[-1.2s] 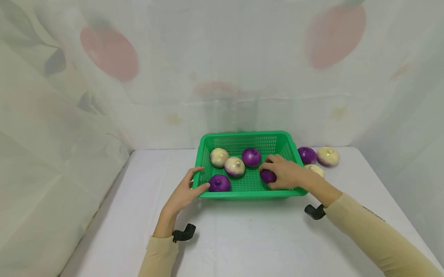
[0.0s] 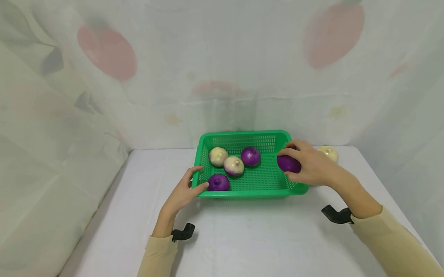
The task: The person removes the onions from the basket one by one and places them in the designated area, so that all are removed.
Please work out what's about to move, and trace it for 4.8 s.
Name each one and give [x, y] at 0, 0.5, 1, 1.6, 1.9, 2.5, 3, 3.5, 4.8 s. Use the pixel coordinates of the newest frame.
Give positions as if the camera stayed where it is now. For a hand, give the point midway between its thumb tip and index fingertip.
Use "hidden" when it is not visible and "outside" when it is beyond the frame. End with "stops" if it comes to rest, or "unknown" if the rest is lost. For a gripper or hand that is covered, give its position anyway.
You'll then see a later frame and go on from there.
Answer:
large purple onion: [290, 162] [309, 160] [331, 155] [338, 162] [337, 168] [333, 174] [335, 175] stops
right hand: [280, 166] [299, 163] [321, 158] [327, 164] [326, 168] [323, 173] [327, 170] [324, 165] [294, 172]

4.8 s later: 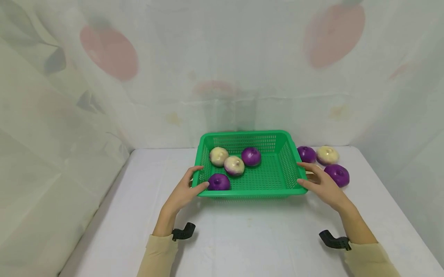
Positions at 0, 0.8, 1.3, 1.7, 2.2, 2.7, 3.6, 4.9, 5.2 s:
purple onion: [219, 183] [219, 183] [219, 183] [219, 183] [219, 183] [219, 183] [221, 183] [221, 173] [221, 170]
left hand: [200, 175] [200, 176] [200, 175] [195, 174] [196, 172] [211, 176] [220, 180] [221, 177] [221, 173]

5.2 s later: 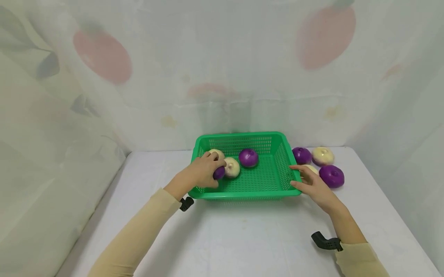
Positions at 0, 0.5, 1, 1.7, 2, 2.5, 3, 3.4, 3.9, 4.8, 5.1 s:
purple onion: [216, 172] [207, 165] [196, 156] [181, 148] [177, 150] [177, 157] [181, 162] [181, 165] stops
left hand: [216, 174] [207, 168] [197, 161] [182, 151] [178, 153] [178, 159] [183, 163] [184, 164] [182, 164] [175, 147] [178, 145]

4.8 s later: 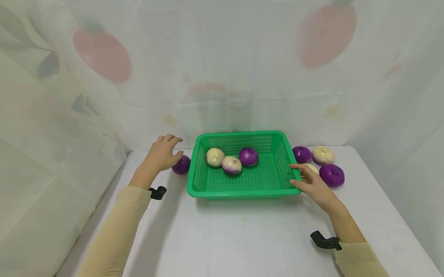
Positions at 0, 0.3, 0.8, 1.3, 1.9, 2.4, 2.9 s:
left hand: [175, 146] [179, 144] [194, 140] [210, 141] [225, 144] [231, 150] [234, 156]

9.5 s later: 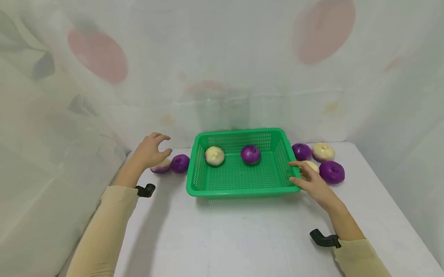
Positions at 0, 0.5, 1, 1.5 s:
left hand: [164, 145] [179, 139] [201, 136] [220, 137]

